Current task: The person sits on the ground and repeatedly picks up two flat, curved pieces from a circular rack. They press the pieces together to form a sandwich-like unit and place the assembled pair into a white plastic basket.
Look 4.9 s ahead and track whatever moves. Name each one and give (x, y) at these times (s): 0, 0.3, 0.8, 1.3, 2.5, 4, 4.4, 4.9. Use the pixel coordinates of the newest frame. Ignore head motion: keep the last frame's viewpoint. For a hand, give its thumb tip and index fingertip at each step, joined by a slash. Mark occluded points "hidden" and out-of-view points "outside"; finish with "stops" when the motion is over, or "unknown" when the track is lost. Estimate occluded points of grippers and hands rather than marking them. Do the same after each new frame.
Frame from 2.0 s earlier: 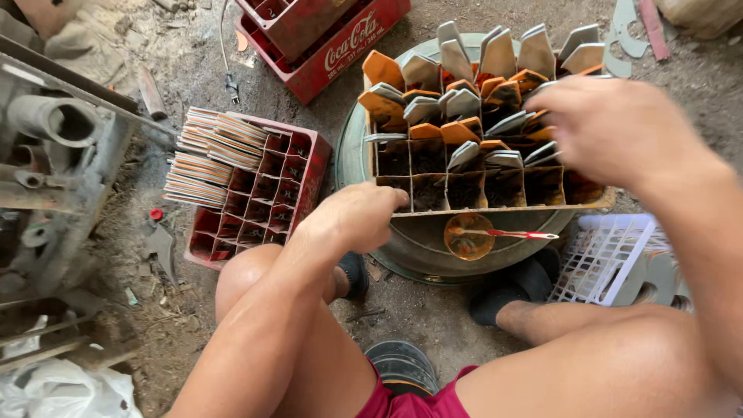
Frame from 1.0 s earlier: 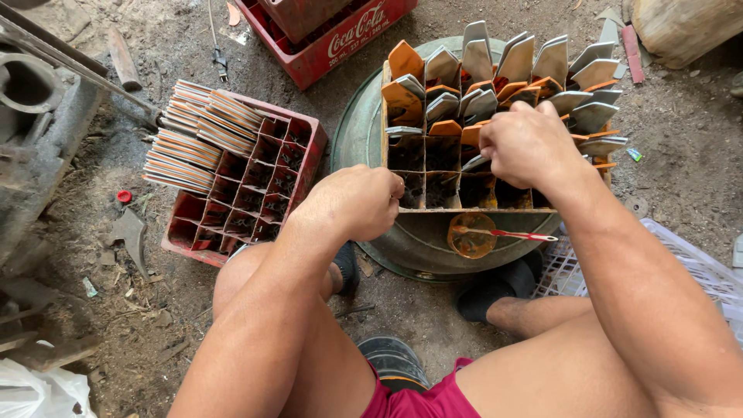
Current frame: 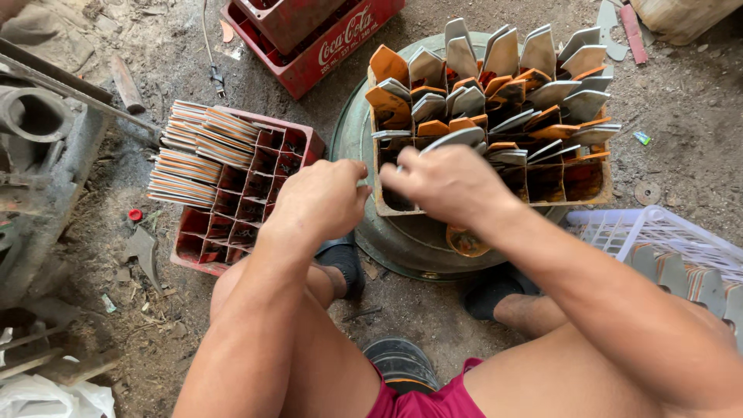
grey curved flat piece: (453, 140) (446, 142) (408, 115) (376, 94) (493, 148) (458, 138) (452, 139) (461, 142)
orange and dark curved piece: (467, 122) (464, 127) (459, 135) hidden (482, 108) (449, 138) (447, 139) (456, 142)
left hand: (374, 189)/(367, 173) (431, 179)/(433, 147) (406, 150)/(412, 127) (389, 132)/(401, 125) (419, 157)/(432, 171) (450, 161)/(450, 148) (452, 159)/(456, 154) (458, 168)/(467, 178)
right hand: (411, 174)/(401, 170) (501, 61)/(482, 58) (465, 139)/(466, 132) (463, 116)/(442, 105) (542, 60)/(512, 72) (473, 81)/(443, 73) (455, 150)/(462, 28) (461, 154)/(468, 37)

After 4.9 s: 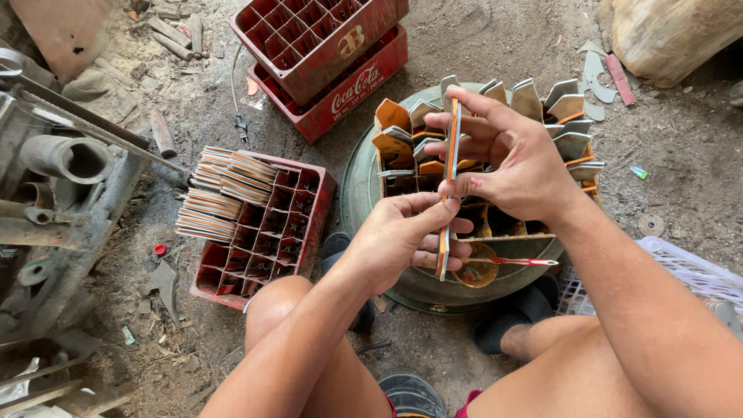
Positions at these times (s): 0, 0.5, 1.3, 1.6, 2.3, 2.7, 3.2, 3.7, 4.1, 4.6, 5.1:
grey curved flat piece: (452, 176) (450, 178) (439, 180) (446, 192) (480, 172) (473, 145) (554, 126) (530, 158) (481, 167) (471, 185) (471, 174)
orange and dark curved piece: (448, 176) (444, 176) (435, 180) (442, 192) (476, 170) (468, 142) (549, 126) (525, 140) (469, 160) (468, 185) (463, 171)
grey curved flat piece: hidden hidden hidden hidden hidden hidden (462, 179) (459, 167) (436, 152) (446, 171) (438, 174)
left hand: (449, 199)/(460, 208) (447, 200)/(455, 199) (436, 187)/(448, 198) (427, 175)/(449, 221) (450, 177)/(459, 224) (443, 144)/(463, 192) (463, 185)/(448, 176) (444, 169)/(433, 170) (442, 154)/(426, 167) (444, 188)/(438, 153) (441, 186)/(436, 153)
right hand: (451, 187)/(452, 89) (452, 162)/(434, 103) (438, 135)/(424, 95) (466, 94)/(445, 114) (550, 43)/(502, 129) (533, 57)/(472, 104) (558, 89)/(560, 82) (501, 144)/(517, 117) (452, 189)/(450, 128) (462, 155)/(448, 124) (476, 130)/(449, 118)

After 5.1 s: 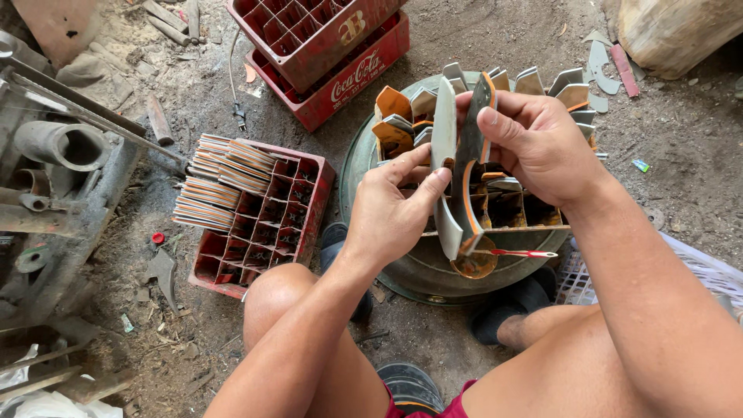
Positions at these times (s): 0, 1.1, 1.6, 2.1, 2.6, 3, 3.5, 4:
grey curved flat piece: (476, 163) (459, 169) (461, 168) (462, 159) (458, 168) (463, 161) (468, 154) (484, 175)
orange and dark curved piece: (468, 160) (455, 169) (459, 168) (458, 159) (455, 168) (460, 161) (465, 154) (480, 175)
grey curved flat piece: (442, 163) (451, 169) (452, 167) (454, 159) (450, 167) (454, 158) (459, 151) (476, 172)
left hand: (446, 175)/(441, 142) (456, 180)/(454, 161) (455, 181)/(453, 168) (458, 187)/(462, 187) (452, 180)/(460, 185) (458, 185)/(462, 188) (458, 181)/(467, 194) (456, 167)/(469, 214)
right hand: (484, 117)/(455, 105) (462, 128)/(445, 93) (458, 148)/(451, 82) (456, 152)/(473, 51) (443, 163)/(454, 70) (466, 122)/(452, 88) (473, 114)/(460, 83) (552, 66)/(489, 127)

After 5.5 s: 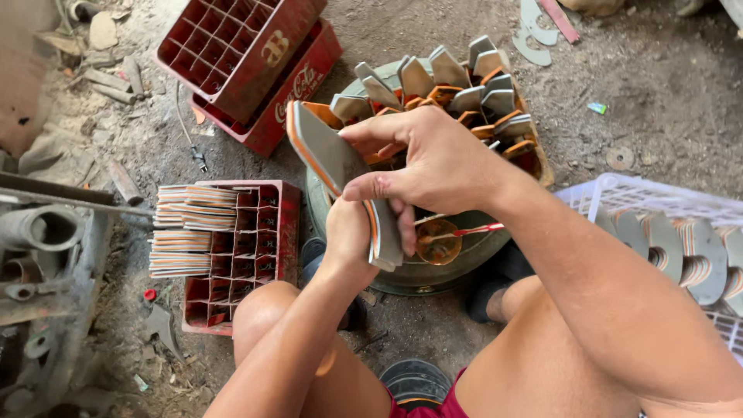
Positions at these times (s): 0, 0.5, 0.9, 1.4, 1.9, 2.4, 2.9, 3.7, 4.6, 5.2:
grey curved flat piece: (342, 168) (357, 166) outside (673, 271) (674, 268) (673, 263) (680, 263) hidden hidden hidden
orange and dark curved piece: (334, 180) (344, 182) outside (666, 269) (668, 267) (667, 261) (675, 267) hidden hidden hidden
grey curved flat piece: (331, 180) (346, 179) outside (667, 271) (668, 268) (667, 263) (677, 265) hidden hidden hidden
orange and dark curved piece: hidden hidden hidden hidden hidden hidden hidden (426, 185) (426, 185) (406, 179)
left hand: (377, 181)/(393, 204) (381, 202)/(393, 205) (379, 226)/(375, 239) (355, 234)/(344, 247) (360, 238)/(351, 246) (370, 243)/(355, 253) (407, 260)/(397, 254) (360, 219)/(360, 212) (371, 219)/(357, 225) (364, 223)/(350, 229)
right hand: (359, 192)/(341, 137) (420, 205)/(420, 151) outside (668, 286)/(696, 291) (670, 283)/(702, 289) (671, 281)/(705, 286) (676, 257)/(702, 255) (437, 182)/(437, 164) (424, 168)/(426, 155) (418, 193)/(417, 191)

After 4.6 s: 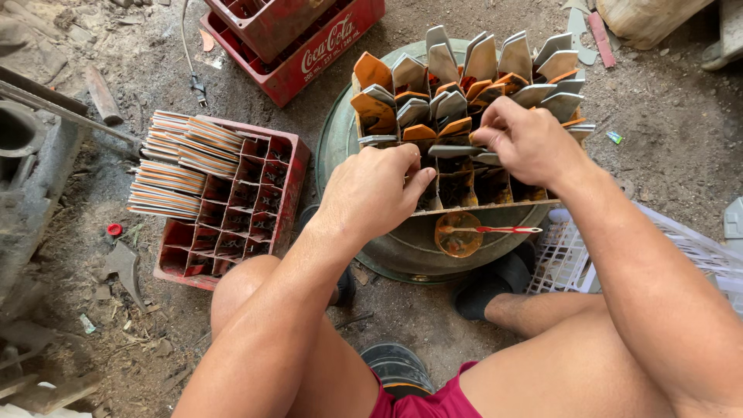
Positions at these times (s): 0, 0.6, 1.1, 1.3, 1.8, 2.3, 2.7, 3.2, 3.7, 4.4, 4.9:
grey curved flat piece: (453, 150) (462, 144) (473, 137) (494, 167) (485, 144) (569, 65) (495, 96) (473, 137) (477, 136) (473, 136) (458, 145)
orange and dark curved piece: (482, 157) (452, 144) (460, 126) (478, 145) (474, 131) (312, 75) (465, 129) (465, 133) (471, 133) (468, 136) (454, 145)
left hand: (433, 172)/(411, 177) (422, 175)/(400, 179) (410, 146)/(401, 146) (451, 189)/(439, 175) (459, 166)/(444, 145) (357, 110)/(327, 85) (458, 165)/(453, 135) (460, 166)/(453, 136) (461, 165)/(464, 148) (462, 161)/(466, 148) (448, 163)/(451, 148)
right hand: (481, 135)/(484, 122) (461, 162)/(459, 161) (504, 123)/(501, 115) (542, 109)/(530, 100) (502, 101)/(495, 53) (623, 48)/outside (498, 93)/(488, 40) (477, 106)/(473, 55) (465, 151)/(483, 32) (469, 150)/(479, 32) (463, 131)/(450, 68)

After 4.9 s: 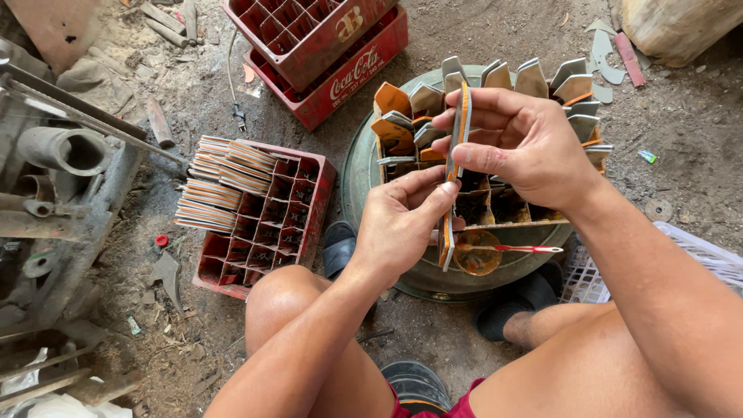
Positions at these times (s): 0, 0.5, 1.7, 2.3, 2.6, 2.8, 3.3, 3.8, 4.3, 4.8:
grey curved flat piece: (459, 168) (466, 165) (475, 183) (491, 181) (480, 151) (485, 152) (405, 134) (388, 132) (391, 131) (408, 143)
orange and dark curved piece: (454, 168) (459, 163) (471, 183) (487, 177) (481, 147) (486, 148) (412, 134) (395, 132) (397, 135) (413, 143)
grey curved flat piece: (503, 180) (503, 180) (503, 180) (503, 180) (503, 180) (503, 180) (503, 180) (494, 166) (484, 135) (504, 152)
left hand: (449, 185)/(454, 171) (458, 194)/(463, 196) (454, 181)/(470, 231) (452, 175)/(466, 226) (426, 152)/(464, 186) (438, 152)/(480, 189) (368, 141)/(416, 173) (361, 141)/(414, 155) (388, 149)/(419, 154) (421, 189)/(433, 162)
right hand: (460, 156)/(450, 99) (467, 147)/(458, 90) (528, 48)/(489, 128) (559, 28)/(504, 126) (606, 14)/(505, 98) (589, 19)/(506, 106) (513, 170)/(512, 150) (500, 167)/(504, 161) (477, 148)/(493, 145) (496, 111)/(494, 89)

